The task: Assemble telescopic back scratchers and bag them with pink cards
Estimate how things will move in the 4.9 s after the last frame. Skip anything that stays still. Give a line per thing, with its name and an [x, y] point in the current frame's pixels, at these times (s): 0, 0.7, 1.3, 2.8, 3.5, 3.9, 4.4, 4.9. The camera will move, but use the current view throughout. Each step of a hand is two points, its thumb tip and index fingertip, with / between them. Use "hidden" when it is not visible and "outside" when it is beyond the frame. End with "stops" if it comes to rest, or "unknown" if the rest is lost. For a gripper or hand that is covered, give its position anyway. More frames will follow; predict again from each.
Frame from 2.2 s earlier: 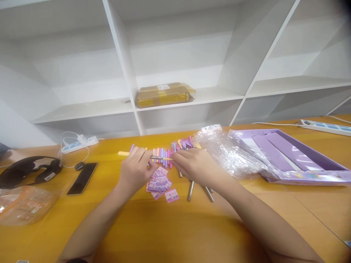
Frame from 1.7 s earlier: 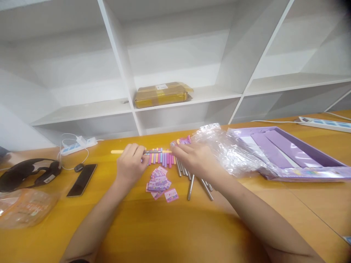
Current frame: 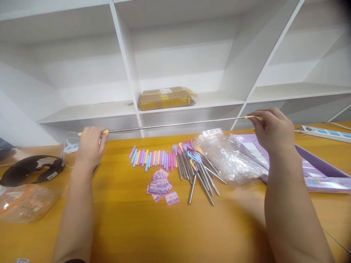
yellow telescopic back scratcher: [177, 124] [170, 127] [168, 128] [157, 153] [156, 150] [162, 154] [178, 168] [168, 161]
clear plastic packaging bag: hidden hidden hidden hidden [233, 149] [236, 120] [165, 149] [159, 160]
left hand: [107, 135]/[109, 132] [106, 136]/[110, 135] [105, 136]/[109, 135] [153, 159]/[153, 159] [153, 158]/[160, 153] [166, 162]/[166, 163] [179, 177]/[181, 180] [173, 165]/[175, 170]
right hand: [250, 118]/[247, 116] [246, 119]/[243, 119] [245, 119]/[242, 119] [184, 144]/[189, 147] [230, 143]/[235, 142] [230, 125]/[236, 133] [186, 139]/[183, 140] [170, 150]/[168, 156]

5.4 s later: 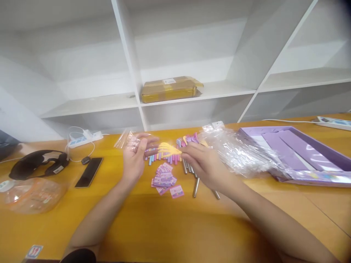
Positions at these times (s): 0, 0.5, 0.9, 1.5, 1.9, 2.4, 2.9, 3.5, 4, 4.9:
yellow telescopic back scratcher: [184, 153] [186, 149] [186, 152] [178, 154] [163, 146] [159, 152] [147, 148] [148, 150] [142, 145] [157, 139]
clear plastic packaging bag: [134, 143] [139, 144] [146, 147] [154, 151] [145, 146] [145, 152] [134, 148] [138, 145] [140, 145] [155, 138]
left hand: [146, 138]/[147, 138] [150, 140]/[149, 139] [161, 148]/[160, 144] [166, 150]/[164, 148] [157, 143]/[158, 142] [167, 150]/[169, 149] [163, 147]/[163, 145] [173, 155]/[175, 154] [172, 154]/[172, 153] [172, 153]/[172, 153]
right hand: [185, 153]/[182, 158] [183, 147]/[179, 151] [181, 150]/[177, 155] [178, 156]/[178, 147] [181, 147]/[183, 155] [177, 153]/[175, 158] [180, 149]/[181, 150] [179, 163]/[176, 153] [176, 169]/[170, 148] [173, 161]/[175, 162]

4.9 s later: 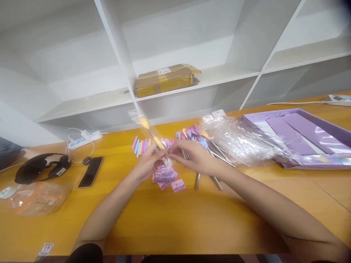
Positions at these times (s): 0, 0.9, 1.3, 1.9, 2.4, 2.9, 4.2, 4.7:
yellow telescopic back scratcher: [152, 135] [150, 135] [153, 138] [152, 137] [157, 138] [161, 140] [158, 180] [155, 185]
clear plastic packaging bag: [150, 134] [143, 129] [147, 131] [145, 127] [153, 131] [158, 133] [156, 175] [153, 179]
left hand: [168, 149]/[168, 148] [171, 158]/[173, 156] [172, 161]/[173, 153] [169, 160]/[175, 145] [167, 162]/[176, 150] [166, 165]/[172, 154] [143, 148]/[146, 143] [144, 143]/[144, 145]
right hand: [170, 156]/[172, 157] [167, 157]/[173, 160] [167, 156]/[175, 169] [170, 151]/[169, 164] [170, 155]/[171, 164] [171, 158]/[172, 165] [158, 199]/[165, 193] [164, 205]/[168, 197]

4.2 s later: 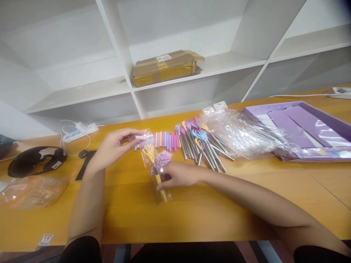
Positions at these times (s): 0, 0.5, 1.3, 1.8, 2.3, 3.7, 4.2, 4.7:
yellow telescopic back scratcher: [156, 173] [153, 179] [154, 180] [155, 181] [154, 180] [152, 176] [153, 178] [162, 169]
clear plastic packaging bag: [155, 168] [151, 172] [153, 173] [155, 174] [152, 173] [152, 170] [153, 171] [161, 162]
pink label card: hidden hidden [166, 157] [159, 138] [153, 134] [147, 139] [152, 143] [159, 135]
left hand: [141, 141]/[144, 135] [142, 135]/[142, 138] [147, 138]/[149, 136] [153, 138]/[152, 137] [147, 135]/[146, 133] [142, 130]/[140, 128] [147, 130]/[144, 128] [164, 141]/[165, 144]
right hand: [157, 192]/[164, 185] [162, 197]/[167, 189] [169, 158]/[172, 158] [165, 134]/[162, 140] [161, 130]/[160, 130] [156, 144]/[151, 143] [154, 139]/[152, 133] [165, 126]/[161, 127]

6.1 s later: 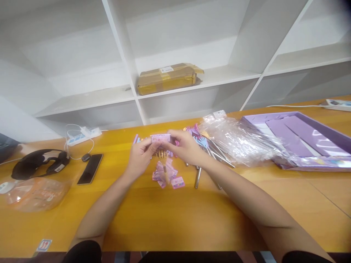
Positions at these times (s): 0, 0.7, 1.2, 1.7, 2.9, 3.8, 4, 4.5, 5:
yellow telescopic back scratcher: [165, 167] [166, 169] [166, 169] [165, 169] [295, 118] hidden hidden hidden hidden
clear plastic packaging bag: [164, 162] [164, 164] [165, 164] [164, 164] [293, 114] hidden hidden hidden hidden
pink label card: [161, 140] [162, 141] [164, 143] [162, 145] [287, 89] hidden hidden hidden hidden
left hand: [159, 141]/[158, 150] [159, 144]/[154, 156] [158, 147]/[153, 159] unknown
right hand: [159, 141]/[174, 146] [164, 144]/[171, 150] [169, 146]/[173, 151] [162, 174]/[163, 166] [287, 120]/[293, 117] [289, 97]/[292, 90] [249, 100]/[252, 95] [207, 143]/[217, 143] [202, 148]/[208, 148]

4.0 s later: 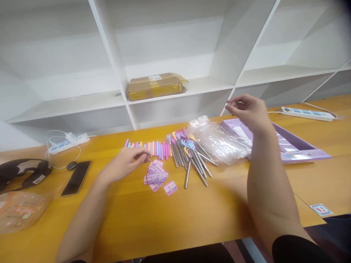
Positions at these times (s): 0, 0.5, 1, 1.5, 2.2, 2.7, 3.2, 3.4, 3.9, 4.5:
blue telescopic back scratcher: [196, 157] [196, 157] [197, 155] [205, 147] [205, 146] [202, 135] [199, 125] [193, 126] [186, 128] [173, 129]
blue handle sleeve: [129, 146] [129, 146] [129, 146] [130, 150] [130, 157] [148, 150] [162, 145] [160, 148] [149, 146] [136, 145]
left hand: [146, 156]/[150, 159] [143, 151]/[146, 155] [127, 148]/[129, 148] [127, 147]/[126, 147] [128, 160]/[123, 160] [131, 156]/[126, 159] [140, 151]/[144, 157] [139, 153]/[144, 156] [139, 150]/[143, 147] [132, 148]/[137, 144]
right hand: [224, 109]/[226, 105] [193, 146]/[202, 145] [190, 151]/[195, 150] [194, 140]/[205, 144] [197, 136]/[208, 142] [194, 124]/[203, 131] [210, 106]/[204, 115] [205, 109]/[199, 119] [203, 112]/[194, 122] [193, 118]/[187, 115]

